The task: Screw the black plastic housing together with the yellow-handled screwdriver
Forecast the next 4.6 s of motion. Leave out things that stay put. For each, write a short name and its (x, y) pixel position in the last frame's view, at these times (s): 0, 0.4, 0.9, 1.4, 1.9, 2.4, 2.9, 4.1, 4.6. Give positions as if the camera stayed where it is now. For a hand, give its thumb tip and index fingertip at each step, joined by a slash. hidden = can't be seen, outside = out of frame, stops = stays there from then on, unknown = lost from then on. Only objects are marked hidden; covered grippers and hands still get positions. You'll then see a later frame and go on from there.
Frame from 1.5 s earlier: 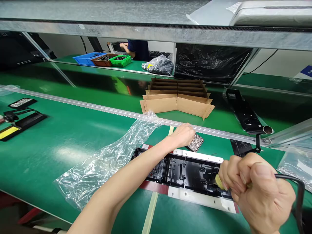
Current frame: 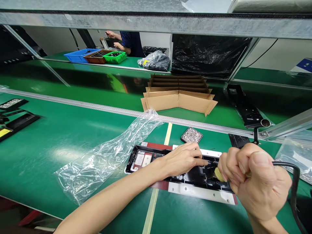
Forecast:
long clear plastic bag: (108, 156) (108, 156) (97, 163) (89, 168) stops
left hand: (196, 160)/(207, 164) (197, 159)/(202, 159) unknown
right hand: (252, 148)/(245, 175) (252, 147)/(247, 177) (241, 145)/(245, 171) (250, 147)/(244, 174) (250, 147)/(245, 175) (246, 148)/(242, 175) (246, 147)/(241, 176) (238, 143)/(233, 169) (240, 145)/(235, 172)

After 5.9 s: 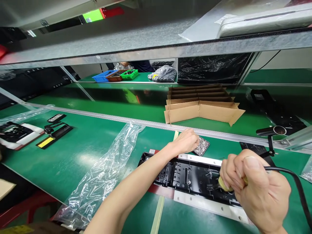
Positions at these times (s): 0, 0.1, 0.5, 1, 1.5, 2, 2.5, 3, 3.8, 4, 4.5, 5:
left hand: (196, 142)/(195, 146) (193, 141)/(194, 145) (186, 163)/(185, 167) (189, 169)/(189, 169) (185, 170)/(190, 169) (187, 169)/(189, 168) (186, 170)/(192, 168) (179, 171)/(189, 169) (175, 166)/(186, 163) (180, 172)/(186, 166) (188, 181)/(190, 173) (191, 184)/(191, 172)
right hand: (245, 154)/(244, 183) (243, 153)/(242, 182) (238, 152)/(239, 181) (240, 151)/(239, 181) (242, 153)/(242, 181) (241, 153)/(240, 182) (243, 153)/(241, 182) (243, 152)/(241, 181) (245, 153)/(245, 181) (248, 153)/(248, 183) (259, 157)/(253, 185) (256, 152)/(254, 181)

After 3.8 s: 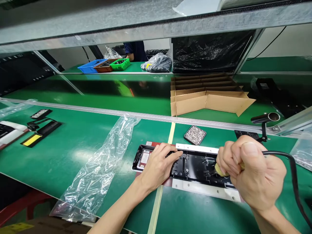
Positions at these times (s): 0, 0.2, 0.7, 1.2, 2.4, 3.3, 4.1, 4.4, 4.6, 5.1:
left hand: (173, 157)/(183, 153) (177, 162)/(183, 156) (185, 170)/(188, 162) (189, 172)/(189, 161) (192, 184)/(182, 148) (190, 180)/(181, 149) stops
right hand: (242, 139)/(240, 166) (245, 140)/(243, 168) (257, 142)/(248, 170) (254, 138)/(249, 166) (266, 144)/(253, 173) (266, 146)/(255, 177) (265, 147)/(257, 178) (265, 148)/(259, 180) stops

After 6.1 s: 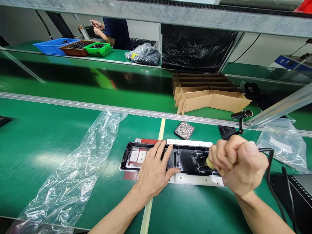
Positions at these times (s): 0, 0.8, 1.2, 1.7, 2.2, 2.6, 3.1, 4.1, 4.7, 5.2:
right hand: (245, 138)/(234, 163) (245, 137)/(236, 163) (246, 136)/(235, 162) (243, 136)/(234, 163) (237, 136)/(231, 162) (235, 137)/(229, 162) (237, 137)/(230, 163) stops

